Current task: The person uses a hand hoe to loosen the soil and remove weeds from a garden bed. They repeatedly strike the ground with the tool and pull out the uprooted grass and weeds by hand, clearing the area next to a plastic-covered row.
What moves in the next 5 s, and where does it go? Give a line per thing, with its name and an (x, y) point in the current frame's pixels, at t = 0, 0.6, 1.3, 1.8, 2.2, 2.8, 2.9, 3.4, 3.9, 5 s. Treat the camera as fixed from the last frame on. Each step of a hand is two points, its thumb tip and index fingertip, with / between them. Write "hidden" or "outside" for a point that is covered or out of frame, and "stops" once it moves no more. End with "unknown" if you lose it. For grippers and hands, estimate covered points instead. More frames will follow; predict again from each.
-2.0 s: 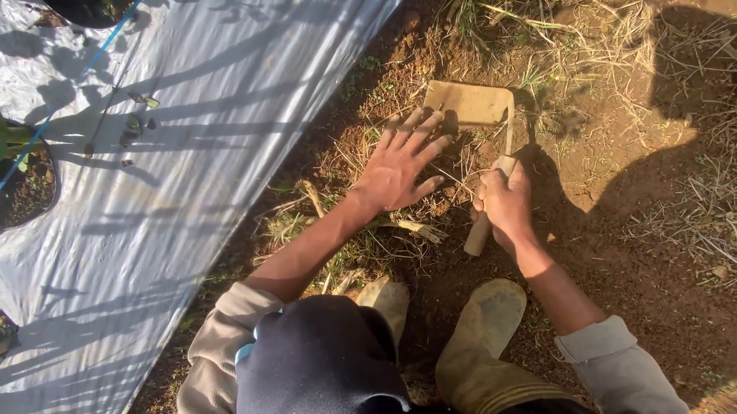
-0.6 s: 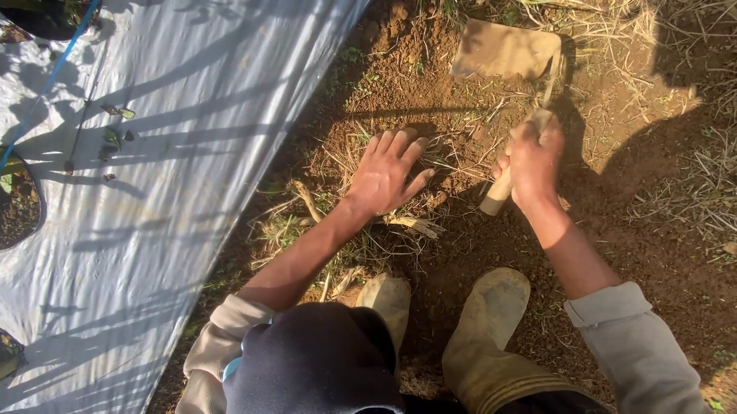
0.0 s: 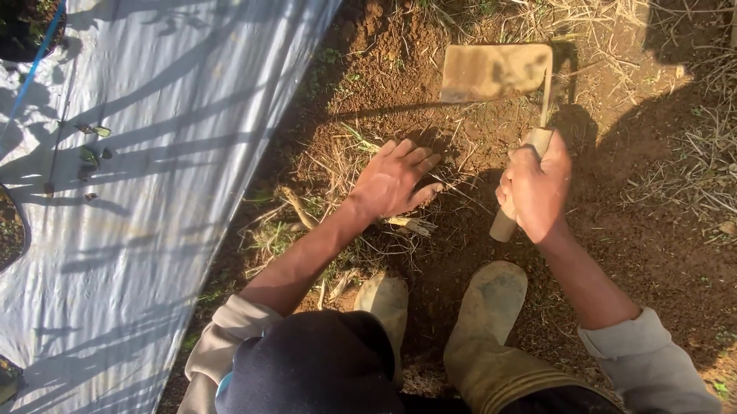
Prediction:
hand hoe with wooden handle: (502, 71) (581, 31) (479, 107) (511, 56) (498, 77) (496, 115) (552, 80) (580, 80) (590, 73) (481, 133)
left hand: (437, 190)/(435, 162) (436, 190)/(434, 157) (437, 190)/(431, 164) (440, 189)/(427, 165) (439, 189)/(445, 148) (441, 190)/(432, 163) (439, 190)/(430, 162) (438, 187)/(428, 158) (440, 188)/(431, 162) (445, 199)/(443, 172)
right hand: (516, 151)/(518, 144) (564, 134)/(571, 126) (500, 178)/(501, 170) (525, 131)/(526, 123) (506, 153)/(507, 146) (515, 181)/(517, 181) (561, 159)/(563, 159) (575, 164)/(584, 157) (581, 150)/(585, 145) (499, 197)/(502, 196)

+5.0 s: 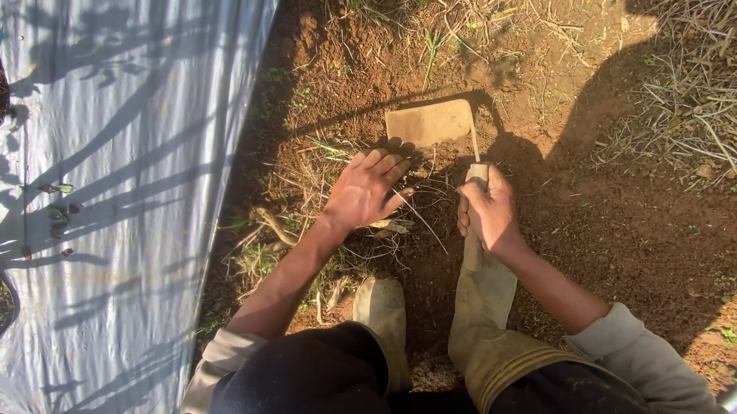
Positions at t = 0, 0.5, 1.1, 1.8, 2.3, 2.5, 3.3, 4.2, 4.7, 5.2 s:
hand hoe with wooden handle: (434, 123) (496, 5) (417, 120) (556, 56) (540, 75) (520, 90) (428, 118) (398, 147) (426, 98) (399, 151)
bunch of uprooted grass and weeds: (313, 212) (313, 212) (313, 212) (313, 212) (313, 212) (313, 212) (329, 215) (316, 196) (326, 203) (340, 198)
left hand: (411, 194)/(406, 168) (407, 191)/(401, 161) (413, 186)/(408, 150) (406, 187)/(399, 159) (407, 187)/(400, 162) (408, 188)/(400, 162) (415, 209)/(399, 185) (354, 231)/(350, 194) (260, 269)/(228, 279) (280, 233)/(281, 261)
right hand: (464, 183)/(466, 182) (509, 73)/(513, 66) (447, 187)/(450, 184) (567, 120)/(561, 125) (548, 142)/(540, 148) (523, 156)/(514, 159) (457, 173)/(454, 179) (426, 201)/(423, 206) (448, 150)/(458, 123) (412, 210)/(414, 201)

